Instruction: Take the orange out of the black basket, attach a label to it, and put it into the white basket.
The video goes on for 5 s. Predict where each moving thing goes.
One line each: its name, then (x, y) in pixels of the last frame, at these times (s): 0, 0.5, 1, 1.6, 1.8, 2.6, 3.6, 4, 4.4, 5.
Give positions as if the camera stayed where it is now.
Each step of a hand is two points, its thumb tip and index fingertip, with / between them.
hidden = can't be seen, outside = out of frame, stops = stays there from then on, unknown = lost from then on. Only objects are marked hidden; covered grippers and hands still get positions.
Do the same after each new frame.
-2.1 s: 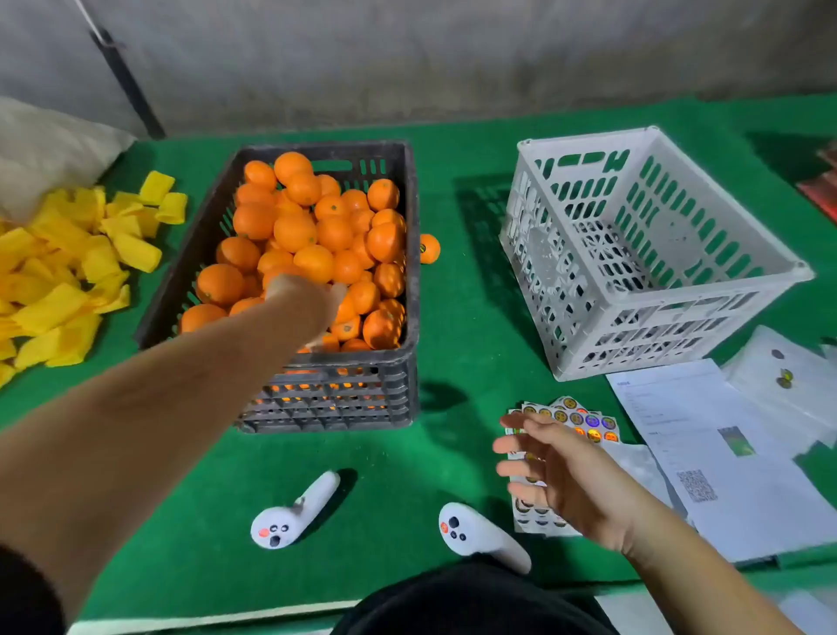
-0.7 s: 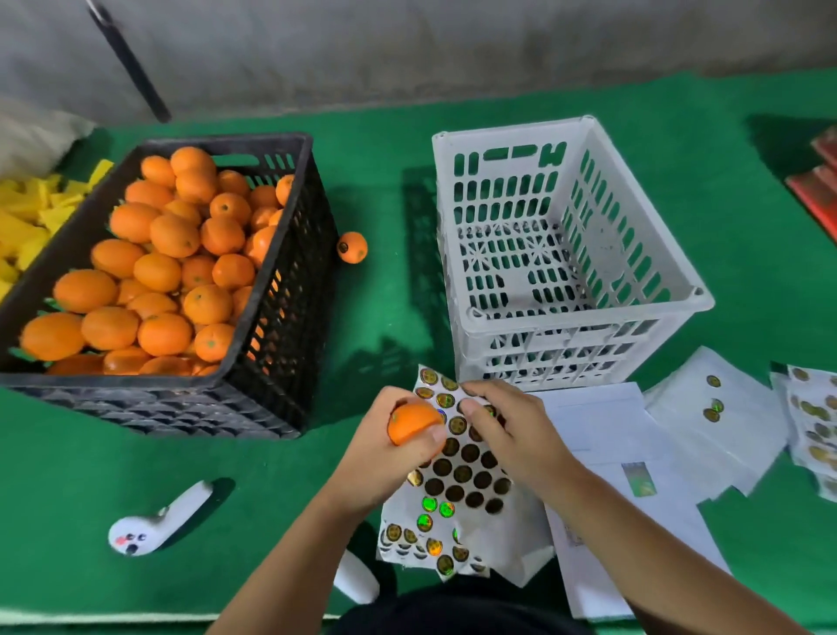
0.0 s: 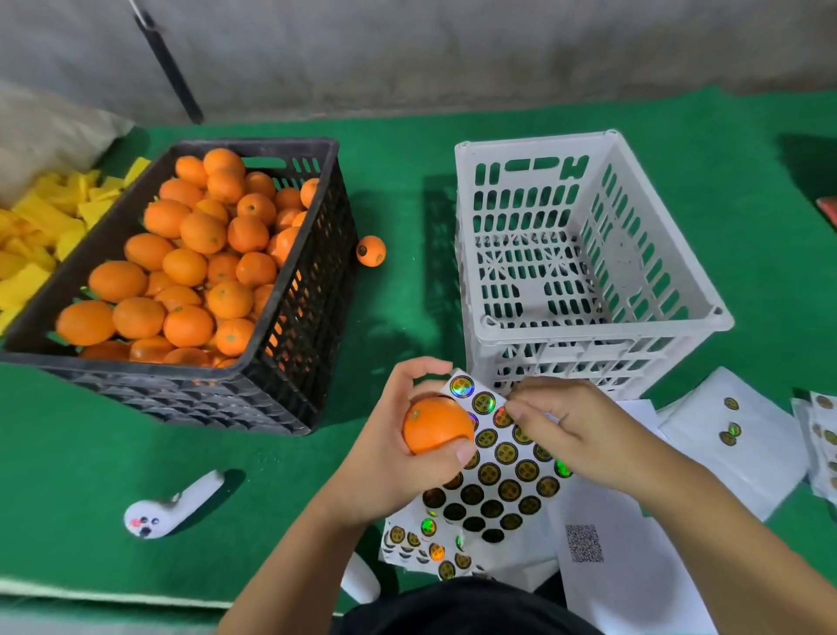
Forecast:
sheet of round holographic stickers: (497, 458) (512, 471) (511, 486) (517, 508) (508, 512) (448, 413) (455, 359) (484, 377) (517, 431) (502, 441)
orange: (437, 427) (439, 430) (446, 439) (460, 431) (456, 434) (504, 244) stops
orange: (229, 300) (229, 300) (229, 300) (229, 300) (229, 300) (229, 300) (270, 251) (434, 371) (456, 393) (461, 388)
left hand: (470, 442)/(443, 365) (469, 443)/(445, 365) (476, 456)/(461, 360) (507, 449)/(486, 393) (468, 404)/(475, 380) (410, 363)/(418, 341) (302, 267)/(283, 249) (462, 406)/(453, 347) (480, 427)/(449, 315) (480, 404)/(440, 312)
right hand: (510, 408)/(527, 434) (525, 397)/(511, 411) (530, 431)/(513, 412) (480, 418)/(470, 401) (464, 472)/(453, 397) (488, 390)/(469, 368) (514, 361)/(491, 334) (521, 353)/(517, 306) (499, 361)/(492, 336) (483, 443)/(473, 356)

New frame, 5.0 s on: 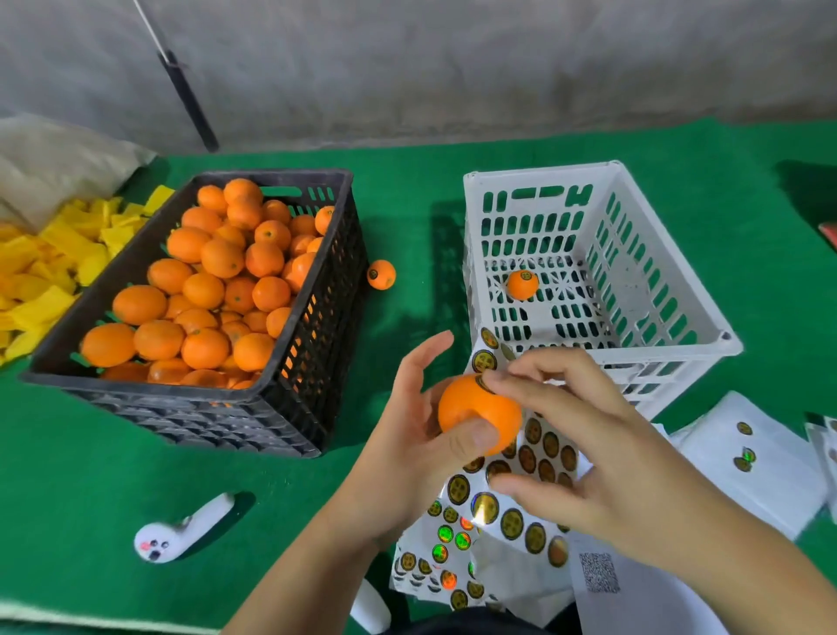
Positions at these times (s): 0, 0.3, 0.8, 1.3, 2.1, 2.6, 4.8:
sheet of round holographic stickers: (521, 465) (532, 495) (470, 377) (476, 375) (487, 366) (518, 460) (472, 358)
orange: (480, 412) (527, 356) (534, 263) stops
orange: (254, 352) (254, 352) (254, 352) (313, 359) (419, 372) (459, 414) (562, 253)
left hand: (498, 428)/(455, 338) (505, 457)/(509, 386) (373, 318)/(379, 302) (250, 365)/(261, 326) (449, 401)/(434, 351) (490, 448)/(458, 325) (284, 347)/(293, 314)
right hand: (501, 467)/(489, 381) (528, 398)/(543, 312) (527, 384)/(513, 371) (537, 376)/(524, 367) (527, 351)/(536, 294) (505, 376)/(494, 349) (518, 372)/(501, 343)

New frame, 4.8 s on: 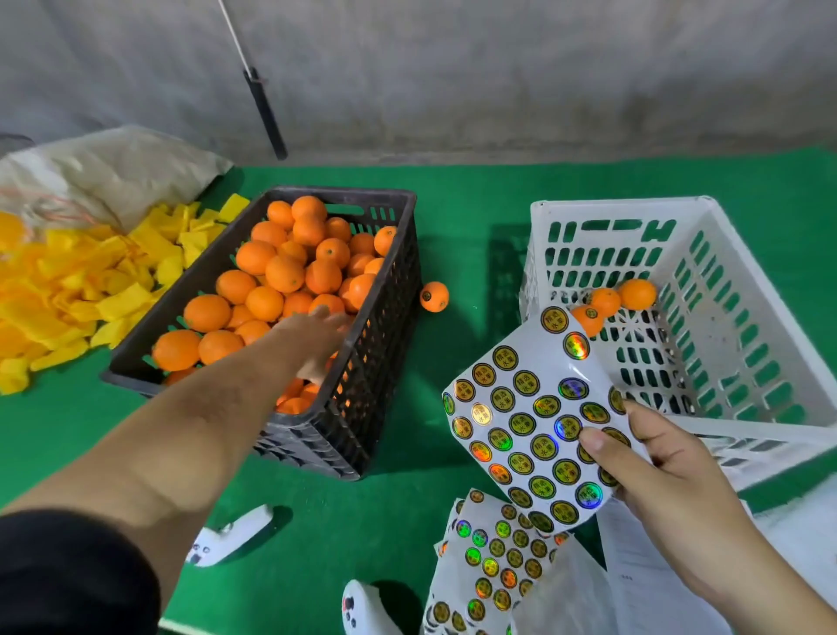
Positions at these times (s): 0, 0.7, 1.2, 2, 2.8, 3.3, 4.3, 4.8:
sheet of round holographic stickers: (539, 419) (530, 427) (579, 482) (660, 580) (621, 523) (627, 410) (540, 454) (534, 421)
orange: hidden (424, 380) (483, 459) (517, 516) (520, 479) (536, 465) (625, 322) (625, 322)
orange: hidden hidden (363, 305) (363, 305) (363, 305) (363, 305) (363, 305) (351, 280)
left hand: (335, 368)/(346, 335) (453, 402)/(448, 358) (536, 529)/(517, 401) (560, 614)/(589, 441) (581, 567)/(561, 414) (533, 456)/(555, 411) (491, 385)/(500, 374) unknown
right hand: (593, 444)/(573, 406) (590, 443)/(569, 401) (646, 442)/(636, 396) (644, 483)/(611, 447) (707, 396)/(696, 388) (529, 565)/(549, 478) (600, 442)/(602, 455) (599, 416)/(615, 446)

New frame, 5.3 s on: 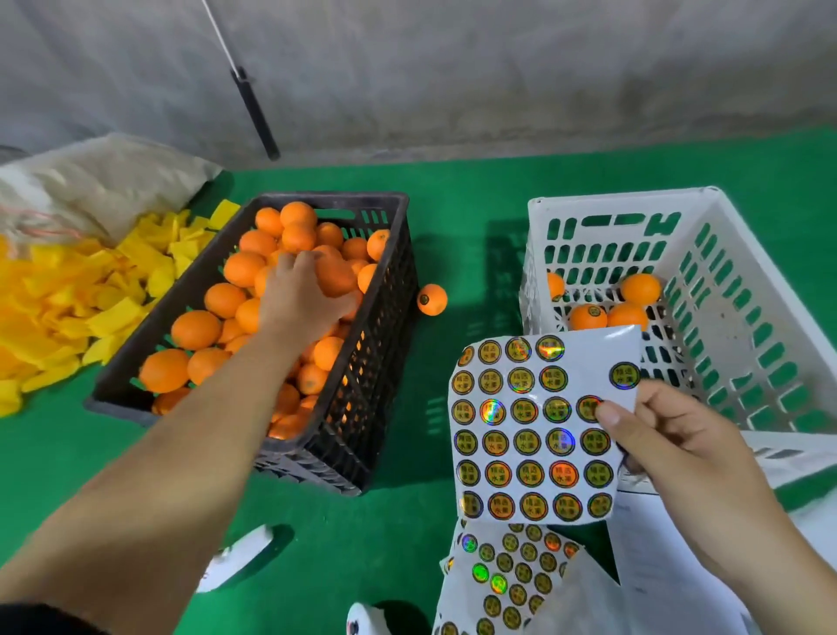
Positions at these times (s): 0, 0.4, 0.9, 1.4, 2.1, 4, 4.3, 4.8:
sheet of round holographic stickers: (539, 426) (560, 495) (648, 622) outside (641, 607) (524, 437) (525, 418) (548, 414)
orange: (333, 275) (459, 443) (490, 511) (509, 526) (531, 497) (585, 288) stops
orange: (319, 336) (319, 336) (319, 336) (319, 336) (319, 336) hidden (321, 317) (432, 399)
left hand: (361, 293)/(319, 253) (498, 483)/(481, 418) (547, 621)/(522, 479) outside/(546, 495) (603, 632)/(562, 484) (342, 329)/(311, 305) (338, 329)/(298, 306) (452, 413)/(474, 351)
right hand: (611, 418)/(620, 446) (607, 424)/(586, 412) (659, 485)/(635, 476) (710, 514)/(675, 524) (634, 526)/(619, 520) (596, 447)/(573, 399) (591, 431)/(573, 389) (616, 427)/(592, 381)

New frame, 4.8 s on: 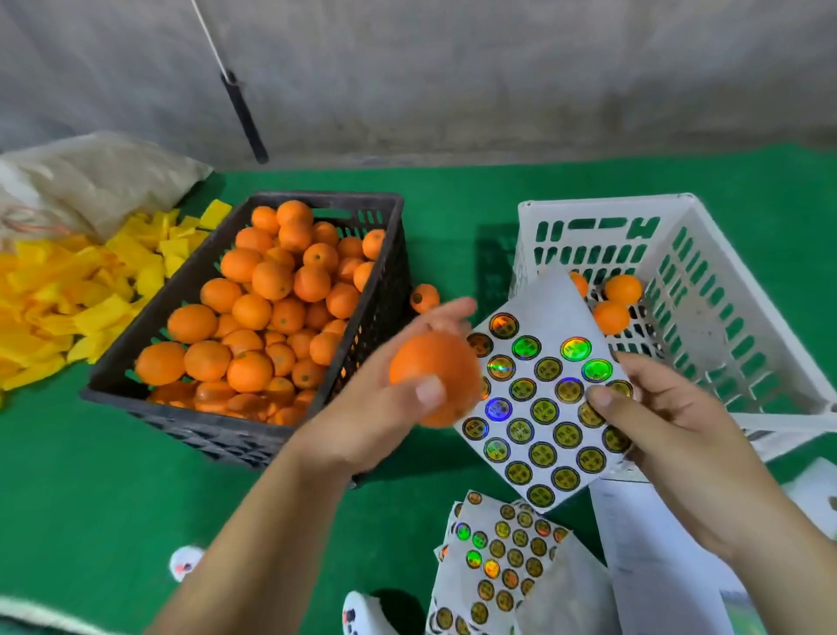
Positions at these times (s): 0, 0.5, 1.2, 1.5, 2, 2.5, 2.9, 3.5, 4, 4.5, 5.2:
sheet of round holographic stickers: (543, 393) (600, 562) (614, 583) (622, 554) (603, 501) (522, 450) (558, 406) (562, 389) (587, 434) (603, 498) (614, 559)
orange: (435, 378) (519, 478) (526, 469) (533, 481) (537, 443) (648, 313) stops
orange: (272, 280) (272, 280) (272, 280) (272, 280) (272, 280) (272, 280) (272, 280) (351, 323) (509, 409) (487, 469) (531, 525)
left hand: (459, 382)/(474, 334) (569, 540)/(523, 427) (617, 558)/(538, 408) (506, 399)/(581, 429) (528, 417)/(541, 419) (450, 362)/(460, 369) (318, 305)/(348, 263) (345, 276)/(311, 273) (515, 402)/(539, 374) (518, 472)/(486, 416) (563, 569)/(505, 438)
right hand: (605, 401)/(582, 361) (563, 451)/(558, 407) (584, 496)/(560, 446) (550, 575)/(554, 463) (576, 518)/(586, 398) (588, 438)/(569, 439) (589, 410)/(574, 397) (615, 388)/(584, 380) (614, 399)/(602, 408) (639, 402)/(636, 363) (621, 495)/(592, 482)

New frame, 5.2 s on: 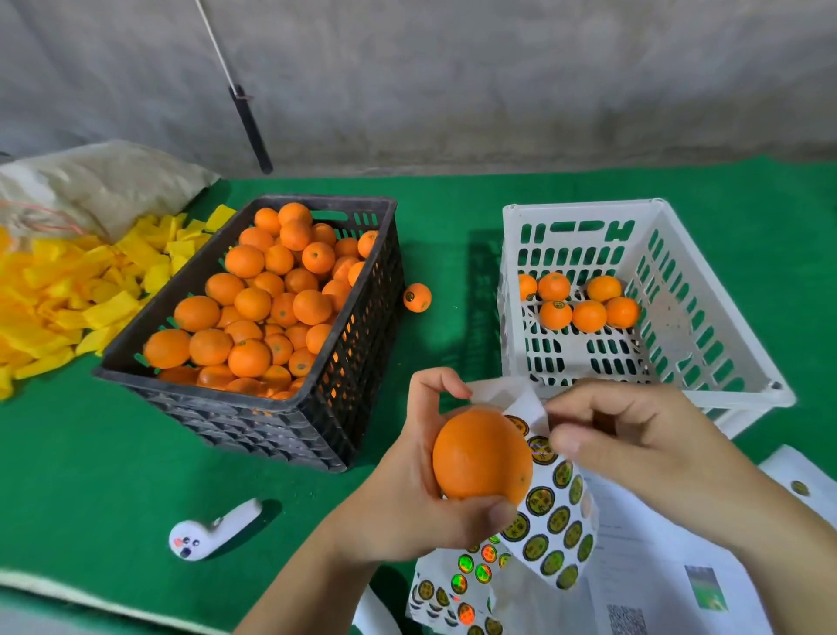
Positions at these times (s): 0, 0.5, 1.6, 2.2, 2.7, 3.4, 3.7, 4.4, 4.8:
sheet of round holographic stickers: (549, 484) (551, 500) (578, 360) (534, 394) (529, 371) (530, 397) (535, 442) (524, 473) (555, 455)
orange: (483, 460) (487, 463) (527, 421) (600, 274) stops
orange: (311, 306) (311, 306) (311, 306) (311, 306) (370, 334) (451, 372) (482, 420) (482, 408) (502, 402)
left hand: (507, 494)/(465, 391) (512, 500)/(479, 396) (476, 355)/(512, 349) (396, 309)/(412, 304) (298, 321)/(299, 296) (478, 428)/(469, 377) (520, 476)/(482, 383) (540, 460)/(494, 378) (480, 366)/(517, 373)
right hand: (555, 430)/(538, 428) (563, 429)/(553, 447) (516, 476)/(532, 369) (566, 386)/(552, 367) (567, 365)/(543, 350) (556, 385)/(550, 354) (528, 403)/(516, 365) (536, 431)/(519, 384) (508, 482)/(522, 376)

